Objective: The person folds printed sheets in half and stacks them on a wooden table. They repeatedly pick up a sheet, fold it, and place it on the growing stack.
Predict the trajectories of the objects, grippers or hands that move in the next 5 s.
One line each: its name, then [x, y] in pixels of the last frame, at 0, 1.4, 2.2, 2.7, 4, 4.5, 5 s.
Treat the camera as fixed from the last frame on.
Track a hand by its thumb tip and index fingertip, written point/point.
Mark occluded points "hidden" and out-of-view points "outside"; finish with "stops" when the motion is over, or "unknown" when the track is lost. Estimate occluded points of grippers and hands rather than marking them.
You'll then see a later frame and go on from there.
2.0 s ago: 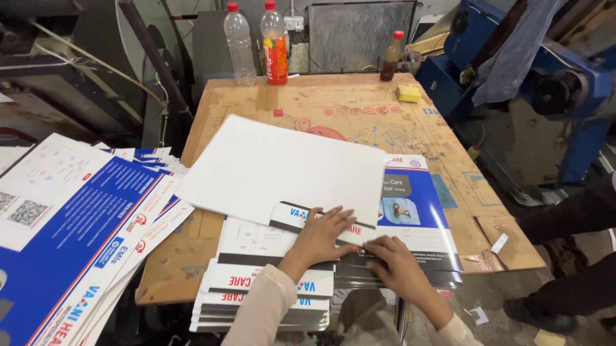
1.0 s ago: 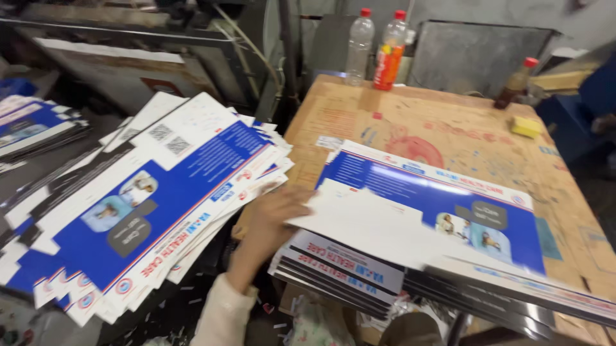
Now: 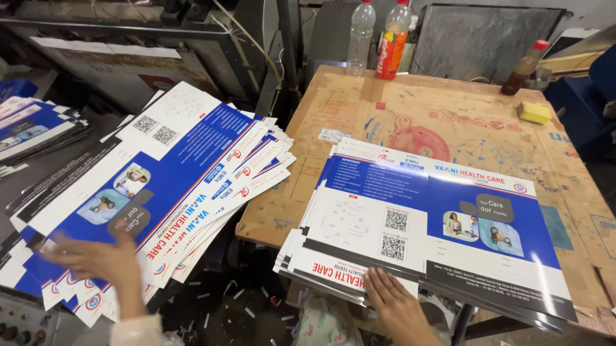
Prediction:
printed blue and white folder sheet: [428, 226] [404, 182] [404, 186] [545, 198] [515, 197] [490, 184] [483, 183]
left hand: [125, 226]/[64, 237] [405, 222]/[391, 196] [402, 247]/[397, 207] [420, 242]/[435, 228] [409, 261]/[421, 246] [409, 245]/[412, 243] [407, 248]/[409, 246]
right hand: [357, 315]/[370, 275] [443, 223]/[453, 222] [500, 274]/[512, 256] [440, 252]/[440, 245] [436, 254]/[438, 253] [419, 244]/[419, 239] [416, 244]/[415, 241]

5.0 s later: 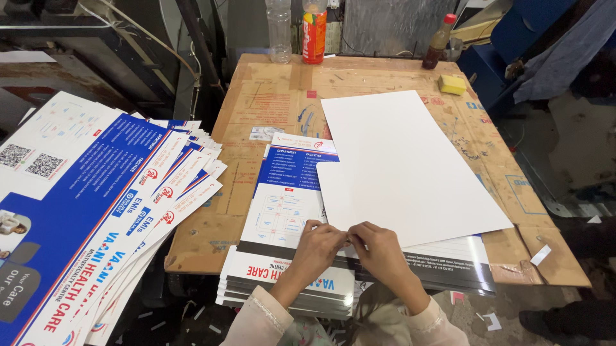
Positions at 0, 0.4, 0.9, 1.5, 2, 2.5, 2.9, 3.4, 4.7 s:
printed blue and white folder sheet: [397, 171] [396, 170] [393, 169] [385, 168] [358, 167] [356, 164] [350, 156] [329, 162] [330, 158]
left hand: [344, 243]/[345, 240] [344, 243]/[347, 239] [345, 244]/[345, 241] [337, 239]/[338, 238] [379, 252]/[382, 251] [389, 244]/[388, 246] [352, 221]/[345, 193] [342, 208]/[330, 184] [389, 233]/[400, 216]
right hand: [351, 238]/[351, 234] [351, 239]/[350, 238] [351, 241]/[349, 238] [487, 283]/[489, 277] [421, 284]/[423, 274] [398, 255]/[406, 250] [400, 244]/[403, 242] [425, 232]/[434, 236] [383, 239]/[416, 208]

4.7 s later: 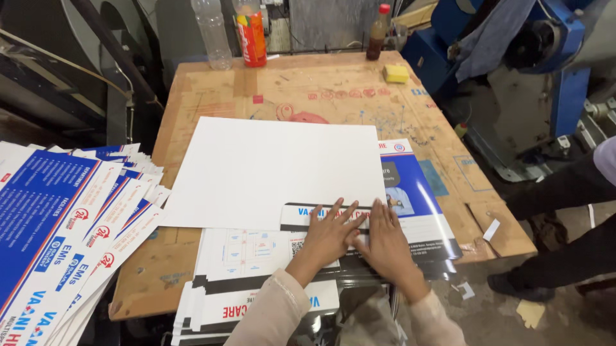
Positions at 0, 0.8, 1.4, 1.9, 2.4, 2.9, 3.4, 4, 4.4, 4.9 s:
printed blue and white folder sheet: [279, 175] [354, 204] [326, 310] [71, 290] outside stops
printed blue and white folder sheet: [289, 245] [289, 245] [289, 245] [289, 245] [289, 245] [310, 207] [248, 220] [257, 215] [262, 206] [325, 194]
left hand: [356, 239]/[364, 219] [360, 274]/[362, 249] [197, 262]/[193, 257] outside outside [325, 297]/[300, 259] [274, 281]/[313, 260] [317, 235]/[314, 211] [290, 236]/[276, 217] [288, 221]/[283, 215]
right hand: [350, 246]/[378, 209] [383, 294]/[381, 286] [470, 246]/[468, 240] [351, 165]/[340, 146] outside/[290, 304] [400, 241]/[378, 223] [363, 286]/[380, 254] [329, 233]/[327, 219] [375, 232]/[381, 210] [365, 262]/[362, 248]

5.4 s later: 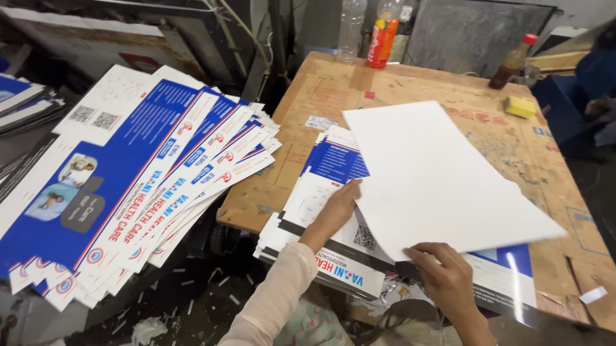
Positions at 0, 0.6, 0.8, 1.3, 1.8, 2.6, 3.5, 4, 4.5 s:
printed blue and white folder sheet: [433, 183] [440, 191] [440, 190] [444, 196] [435, 181] [431, 178] [429, 181] [406, 185] [366, 183]
left hand: [356, 198]/[362, 189] [369, 249]/[367, 239] [368, 255]/[365, 223] [364, 262]/[377, 241] [376, 246]/[385, 238] [369, 245]/[377, 238] [380, 246]/[382, 234] [410, 264]/[401, 258] [384, 212]/[374, 198]
right hand: [417, 262]/[408, 249] [374, 251]/[380, 243] [374, 254]/[381, 241] [385, 252]/[387, 249] [383, 242]/[382, 237] [383, 240]/[382, 236] outside [424, 276]/[424, 269] [472, 263]/[476, 271]

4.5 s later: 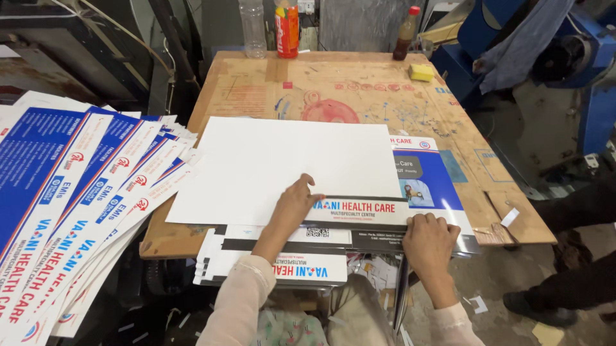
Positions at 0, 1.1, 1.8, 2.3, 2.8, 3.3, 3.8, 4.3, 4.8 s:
printed blue and white folder sheet: [294, 173] [287, 185] [295, 166] [332, 183] [363, 221] [276, 252] outside [17, 231] [17, 231]
printed blue and white folder sheet: [351, 235] [351, 235] [351, 235] [351, 235] [351, 235] [351, 235] [351, 235] [367, 99] [290, 185]
left hand: [324, 198]/[312, 187] [329, 212]/[322, 187] [375, 223]/[374, 199] [332, 247]/[330, 213] [263, 255]/[263, 251] [79, 333]/[74, 318] outside [334, 267]/[336, 223] [317, 253]/[324, 229]
right hand: [411, 222]/[416, 229] [363, 245]/[388, 204] [371, 240]/[392, 200] [381, 276]/[374, 259] [478, 279]/[460, 254] [426, 73]/[435, 52] [315, 285]/[304, 256] [452, 196]/[426, 157] [362, 267]/[369, 240]

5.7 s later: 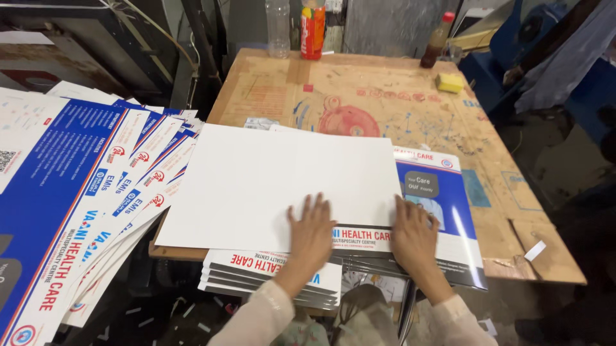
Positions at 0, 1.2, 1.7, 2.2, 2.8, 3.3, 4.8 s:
printed blue and white folder sheet: [284, 192] [396, 170] [396, 173] [381, 183] [381, 180] [377, 178] [356, 184]
left hand: [331, 220]/[324, 200] [336, 243]/[335, 227] [333, 259]/[336, 220] [326, 251]/[328, 240] [323, 255]/[329, 244] [325, 251]/[331, 235] [395, 246]/[379, 249]
right hand: [400, 223]/[402, 194] [342, 244]/[347, 234] [348, 250]/[346, 240] [340, 253]/[338, 241] [333, 249]/[332, 246] [334, 248]/[330, 243] [411, 264]/[417, 252]

